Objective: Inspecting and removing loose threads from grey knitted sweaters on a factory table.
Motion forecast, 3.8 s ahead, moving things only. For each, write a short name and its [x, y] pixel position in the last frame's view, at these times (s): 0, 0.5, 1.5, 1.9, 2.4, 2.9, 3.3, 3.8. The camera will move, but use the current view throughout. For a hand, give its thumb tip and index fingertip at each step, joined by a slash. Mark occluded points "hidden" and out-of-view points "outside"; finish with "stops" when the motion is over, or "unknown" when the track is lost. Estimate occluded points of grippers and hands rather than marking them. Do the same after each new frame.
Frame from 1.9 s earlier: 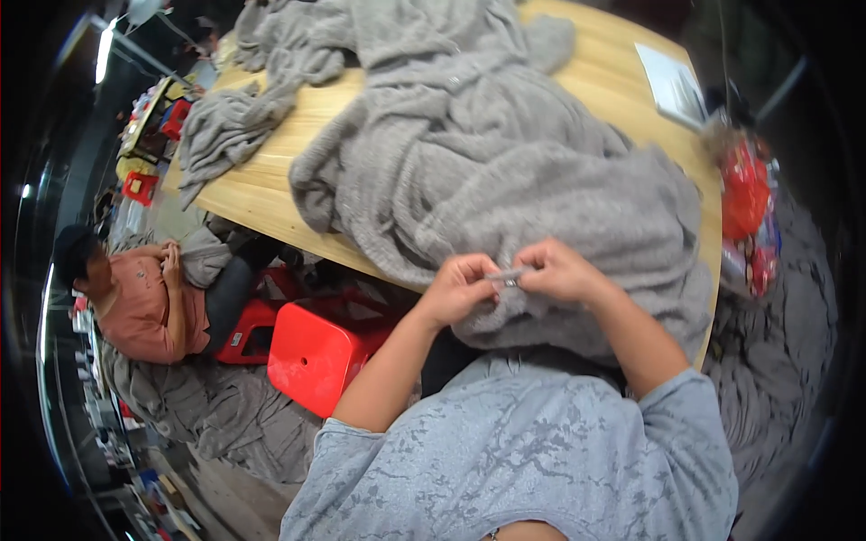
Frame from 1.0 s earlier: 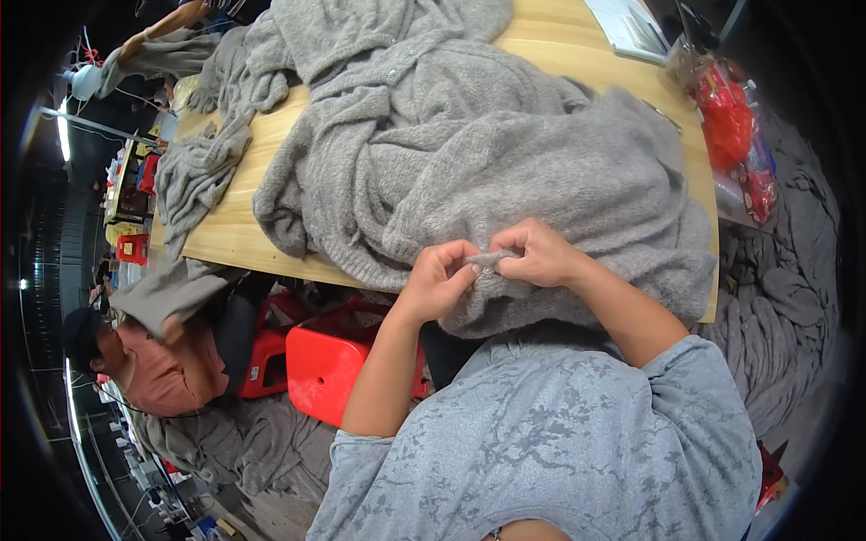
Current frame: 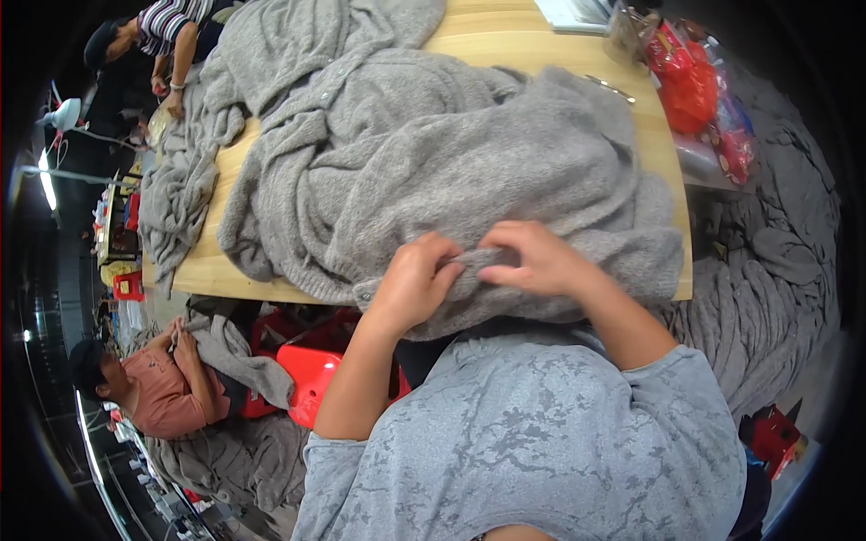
grey knitted cardigan: [501, 183] [535, 187] [494, 196] [494, 191] [483, 189] [479, 186] [487, 188] [485, 194]
right hand: [488, 268]/[491, 254] [465, 277]/[464, 268] [479, 255]/[484, 253] [480, 258]/[487, 262] [484, 268]/[488, 259] [481, 264]/[485, 259] [483, 258]/[481, 252] [478, 255]/[477, 256]

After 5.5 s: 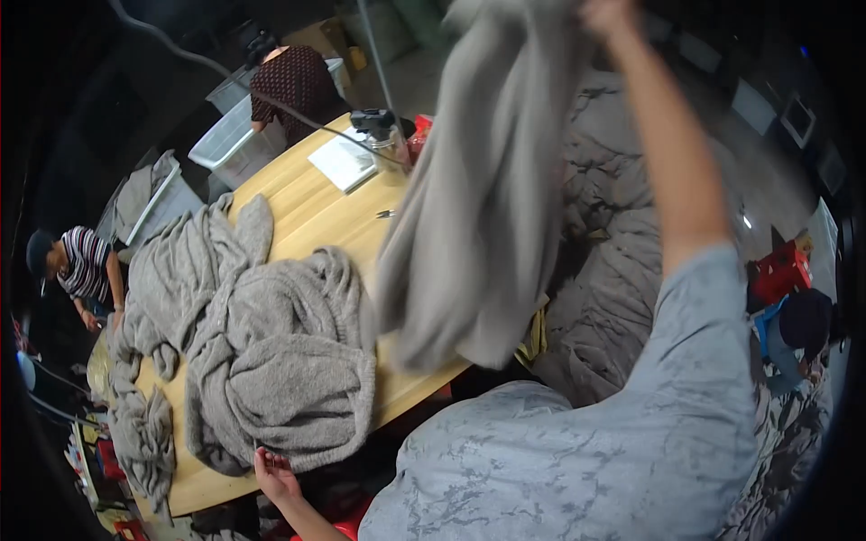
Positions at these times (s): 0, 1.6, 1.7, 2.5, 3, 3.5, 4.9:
grey knitted cardigan: [287, 372] [309, 371] [306, 370] [282, 373] [239, 233] [365, 194] [377, 319]
left hand: [252, 454]/[259, 450] [295, 422]/[254, 408] [293, 420]/[251, 408] [251, 387]/[214, 388] [189, 351]/[173, 340] [118, 351]/[112, 339] [342, 454]/[336, 442]
right hand: [589, 33]/[600, 23] [357, 441]/[347, 433] [362, 419]/[352, 412] [208, 364]/[202, 355] unknown

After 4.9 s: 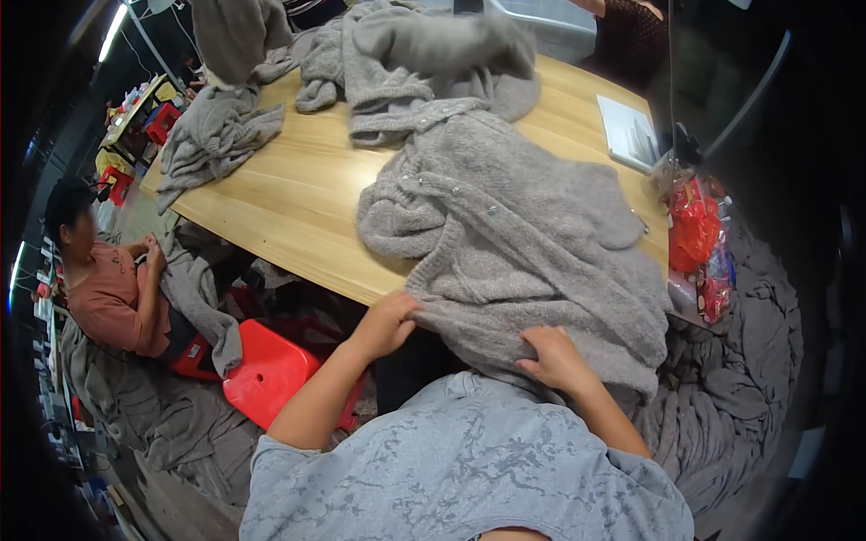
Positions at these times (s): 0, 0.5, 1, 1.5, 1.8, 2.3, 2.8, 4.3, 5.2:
grey knitted cardigan: [528, 257] [524, 272] [527, 250] [549, 247] [538, 255] [533, 257] [537, 262] [549, 264] [550, 256]
left hand: [416, 327]/[425, 315] [418, 292]/[411, 286] [407, 202]/[412, 177] [463, 244]/[470, 237] [426, 265]/[429, 247] [439, 290]/[435, 287] [450, 295]/[453, 292] [427, 286]/[422, 286] [437, 287]/[436, 278]
right hand: [522, 358]/[526, 336] [686, 330]/[684, 323] [556, 274]/[557, 257] [690, 261]/[681, 240] [561, 287]/[553, 272] [447, 292]/[451, 285] [465, 296]/[463, 290] [441, 293]/[445, 286] [450, 295]/[453, 297]

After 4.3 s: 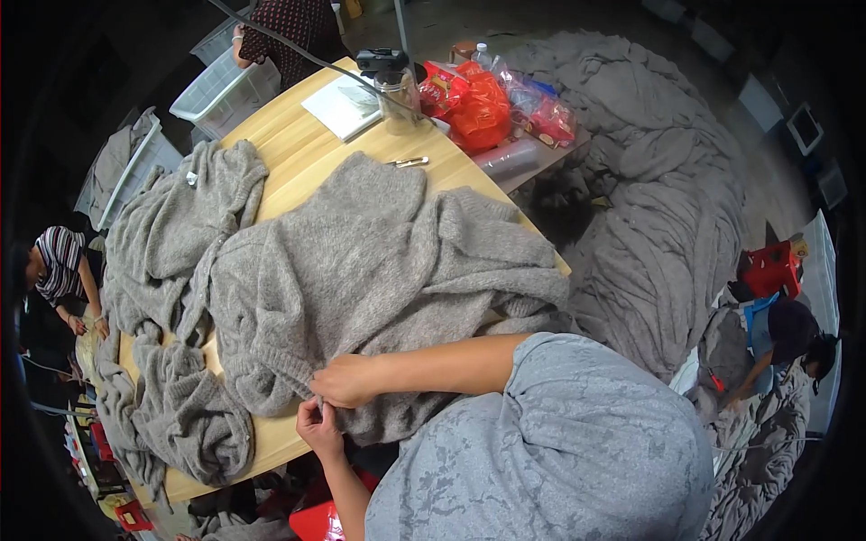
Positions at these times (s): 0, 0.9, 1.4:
grey knitted cardigan: [379, 284] [367, 284] [357, 305]
left hand: [324, 400]/[321, 403] [322, 401]/[315, 396] [337, 390]/[321, 378]

